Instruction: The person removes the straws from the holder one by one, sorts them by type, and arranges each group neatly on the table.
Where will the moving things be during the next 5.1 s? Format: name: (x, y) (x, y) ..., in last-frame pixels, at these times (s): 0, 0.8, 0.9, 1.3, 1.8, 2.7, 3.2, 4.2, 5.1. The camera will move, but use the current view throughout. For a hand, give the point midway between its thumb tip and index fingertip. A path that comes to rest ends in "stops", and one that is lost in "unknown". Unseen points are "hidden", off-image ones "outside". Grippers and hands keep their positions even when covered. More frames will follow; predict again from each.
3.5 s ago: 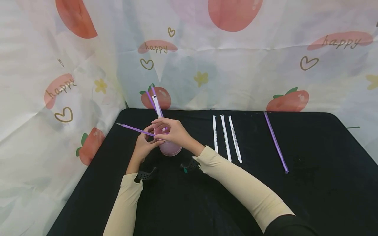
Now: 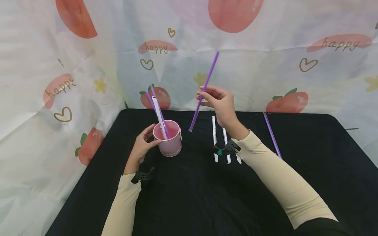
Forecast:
purple wrapped straw: (204, 92) (223, 95) (226, 95) (236, 98) (245, 101) (264, 111) (274, 123) (284, 134) (286, 142)
right hand: (206, 92) (225, 94) (228, 95) (238, 97) (248, 100) (267, 107) (276, 115) (284, 127) (286, 132)

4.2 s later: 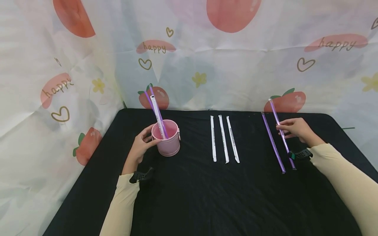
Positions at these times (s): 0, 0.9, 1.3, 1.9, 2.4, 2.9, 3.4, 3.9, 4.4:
purple wrapped straw: (282, 134) (284, 142) (285, 142) (287, 143) stops
right hand: (282, 126) (284, 132) (283, 134) (287, 135) (289, 133) (287, 124) (269, 114) (239, 108) (215, 106)

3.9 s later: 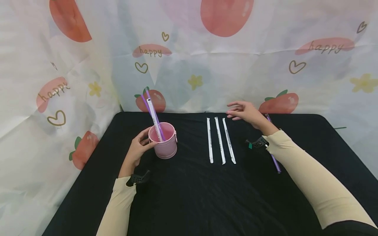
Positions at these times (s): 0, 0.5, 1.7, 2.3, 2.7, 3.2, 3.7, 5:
white paper-wrapped straw: (155, 120) (155, 120) (155, 120) (155, 120) (155, 120) (149, 121) stops
right hand: (234, 109) (210, 108) (175, 116) (166, 120) (162, 121) (161, 125) (159, 129) (158, 127)

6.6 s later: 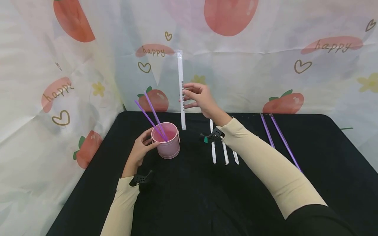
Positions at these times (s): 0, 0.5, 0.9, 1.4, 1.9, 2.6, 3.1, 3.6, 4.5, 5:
white paper-wrapped straw: (181, 90) (206, 103) (218, 114) (232, 124) (239, 131) (241, 139) (240, 140) stops
right hand: (189, 90) (212, 101) (225, 111) (238, 120) (245, 127) (246, 133) (246, 136) (247, 136) (247, 125) (238, 120)

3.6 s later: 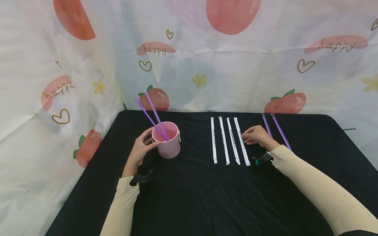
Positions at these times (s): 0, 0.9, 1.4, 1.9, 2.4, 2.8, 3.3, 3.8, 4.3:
right hand: (249, 136) (248, 125) (240, 120) (222, 116) (198, 116) (182, 119) (171, 115) (167, 108) (161, 111)

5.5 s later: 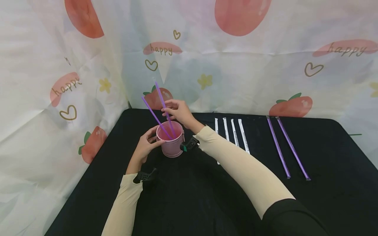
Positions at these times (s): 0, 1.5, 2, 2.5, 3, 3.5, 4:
purple wrapped straw: (165, 109) (189, 87) (206, 90) (224, 100) (249, 111) (267, 122) (281, 131)
right hand: (170, 107) (194, 79) (210, 81) (228, 89) (252, 101) (270, 111) (284, 119)

